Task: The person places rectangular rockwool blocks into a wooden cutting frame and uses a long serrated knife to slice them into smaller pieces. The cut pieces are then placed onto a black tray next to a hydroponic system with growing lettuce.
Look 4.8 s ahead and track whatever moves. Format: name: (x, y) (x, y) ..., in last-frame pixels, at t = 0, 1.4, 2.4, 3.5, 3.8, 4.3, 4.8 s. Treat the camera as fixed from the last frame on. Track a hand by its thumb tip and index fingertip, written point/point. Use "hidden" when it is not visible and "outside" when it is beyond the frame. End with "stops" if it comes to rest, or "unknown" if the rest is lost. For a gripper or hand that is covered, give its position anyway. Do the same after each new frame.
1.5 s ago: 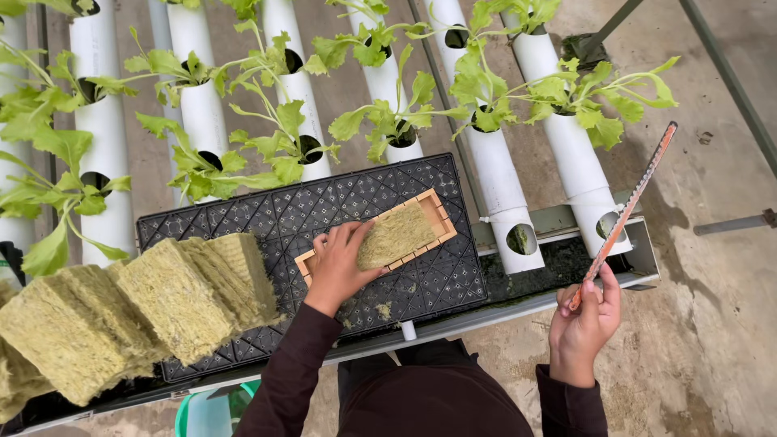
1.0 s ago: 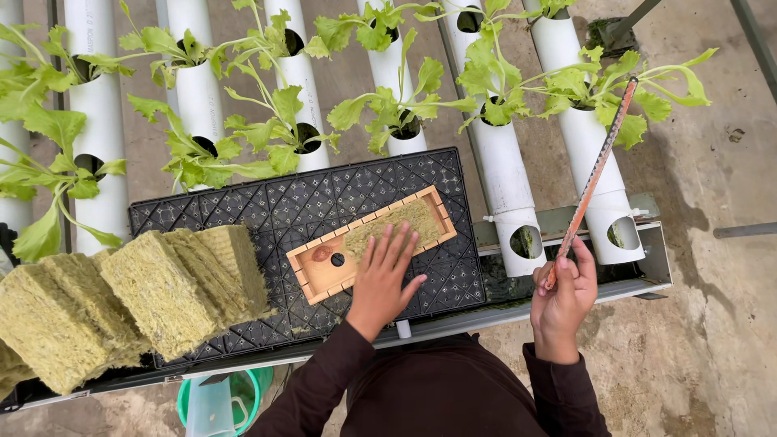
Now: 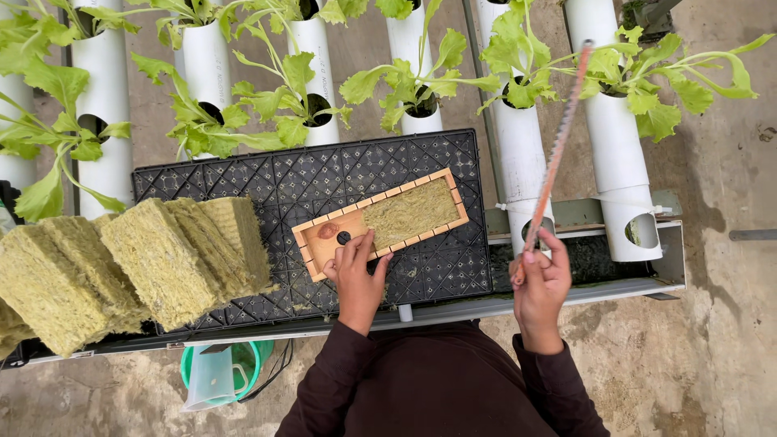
orange serrated saw blade: (552, 164) (443, 207) (491, 306) (435, 216) (434, 217) (445, 247) (497, 303)
left hand: (387, 254)/(372, 234) (403, 250)/(364, 195) stops
right hand: (528, 254)/(540, 233) (472, 281)/(464, 255) (511, 377)/(511, 353) (467, 288)/(457, 262) (465, 291)/(455, 265) (474, 324)/(464, 299) (510, 381)/(511, 357)

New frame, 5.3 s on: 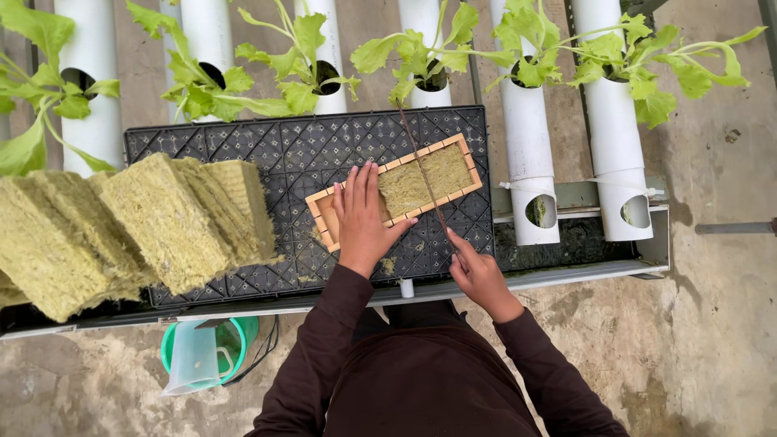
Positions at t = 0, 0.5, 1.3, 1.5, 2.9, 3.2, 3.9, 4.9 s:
orange serrated saw blade: (430, 192) (432, 198) (457, 256) (487, 274) (477, 252) (408, 188) (436, 240) (447, 172)
slotted wooden cutting frame: (393, 192) (393, 193) (392, 193) (392, 192) (397, 183) (398, 183) (398, 183) (439, 191)
yellow-green rockwool block: (422, 181) (422, 181) (422, 181) (422, 181) (425, 170) (425, 169) (425, 169) (439, 161)
left hand: (416, 222)/(377, 167) (416, 221)/(377, 167) (415, 221)/(373, 167) (417, 217)/(372, 165) (403, 220)/(356, 170) (405, 220)/(356, 171) (405, 218)/(355, 169) (415, 228)/(409, 211)
right hand: (456, 258)/(448, 233) (464, 260)/(453, 236) (483, 332)/(478, 305) (508, 352)/(507, 329) (500, 323)/(497, 303) (442, 256)/(434, 233) (468, 304)/(459, 277) (454, 246)/(452, 221)

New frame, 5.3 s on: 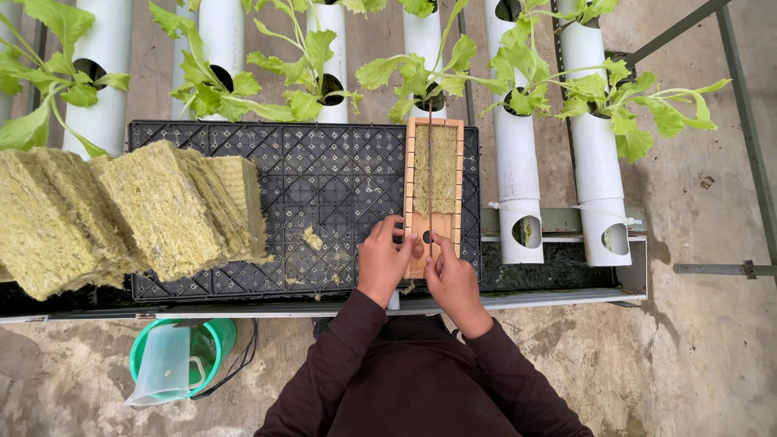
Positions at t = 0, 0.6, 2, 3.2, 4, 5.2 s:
orange serrated saw blade: (430, 188) (428, 189) (427, 177) (450, 209) (441, 195) (440, 180)
right hand: (432, 260)/(432, 237) (427, 247)/(429, 228) (429, 234)/(429, 205) (450, 255)/(454, 221) (445, 245)/(447, 214) (442, 223)/(442, 195)

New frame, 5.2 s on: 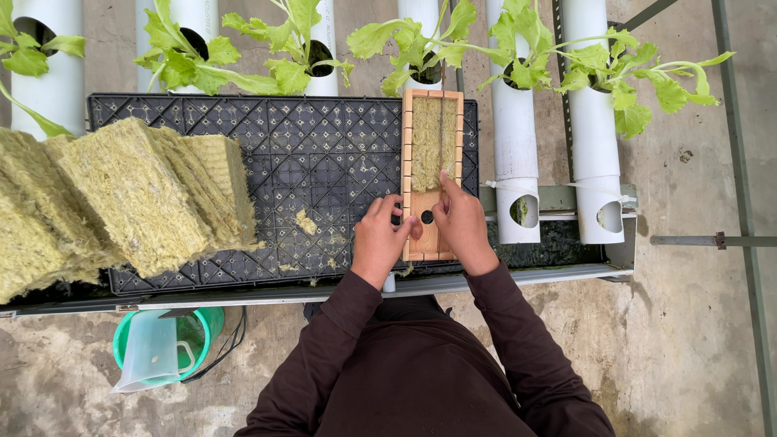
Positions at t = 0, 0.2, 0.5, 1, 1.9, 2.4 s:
orange serrated saw blade: (441, 158) (441, 141) (446, 135) (488, 204) (546, 244) (545, 240)
yellow-green rockwool block: (433, 146) (433, 146) (433, 146) (433, 146) (443, 133) (463, 115)
left hand: (412, 218)/(402, 199) (411, 219)/(402, 201) (410, 218)/(402, 200) (425, 206)/(423, 169) (443, 178)/(460, 187) (431, 125)/(472, 98)
right hand: (442, 204)/(442, 174) (442, 193)/(442, 164) (449, 186)/(449, 151) (498, 245)/(496, 205) (557, 271)/(550, 241) (559, 264)/(553, 236)

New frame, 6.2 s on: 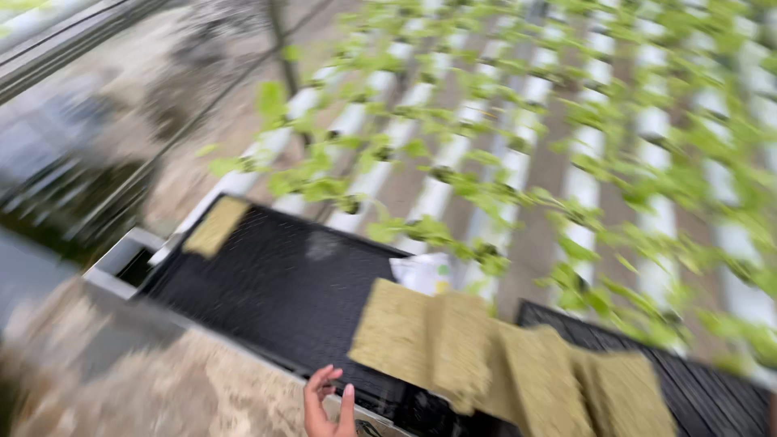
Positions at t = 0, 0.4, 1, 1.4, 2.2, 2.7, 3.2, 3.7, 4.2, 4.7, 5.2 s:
yellow-green rockwool block: (631, 398) (631, 398) (631, 398) (640, 432) outside outside outside outside outside outside outside
left hand: (347, 385)/(330, 368) outside outside outside/(610, 423) outside outside outside outside outside outside outside
right hand: (776, 377)/(776, 344) outside outside outside outside outside outside outside outside outside outside

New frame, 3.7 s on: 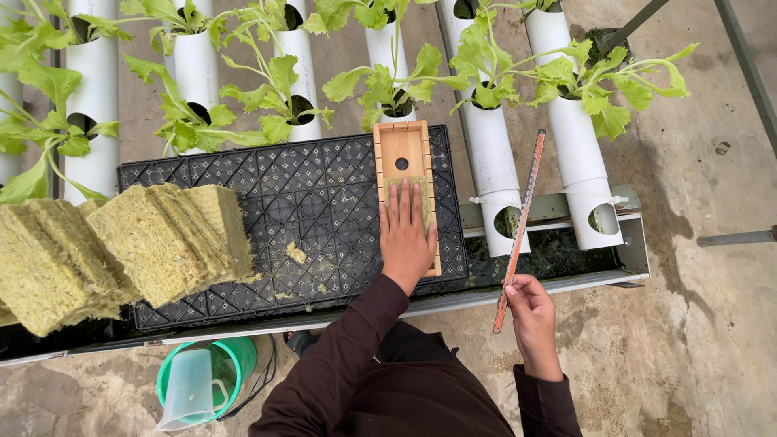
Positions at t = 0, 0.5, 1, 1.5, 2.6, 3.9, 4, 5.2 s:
orange serrated saw blade: (520, 231) (525, 230) (536, 240) (552, 240) (535, 254) (415, 181) (414, 183) (416, 188)
left hand: (435, 223)/(416, 184) (445, 223)/(427, 186) (454, 233)/(428, 189) (426, 287)/(422, 245) (404, 284)/(436, 195) (404, 283)/(398, 212) (403, 283)/(398, 213) (404, 285)/(390, 209)
right hand: (509, 288)/(509, 282) (513, 286)/(513, 281) (519, 295)/(519, 288) (527, 301)/(528, 296) (514, 311)/(516, 305) (423, 240)/(426, 215) (422, 241)/(425, 217) (425, 249)/(425, 237)

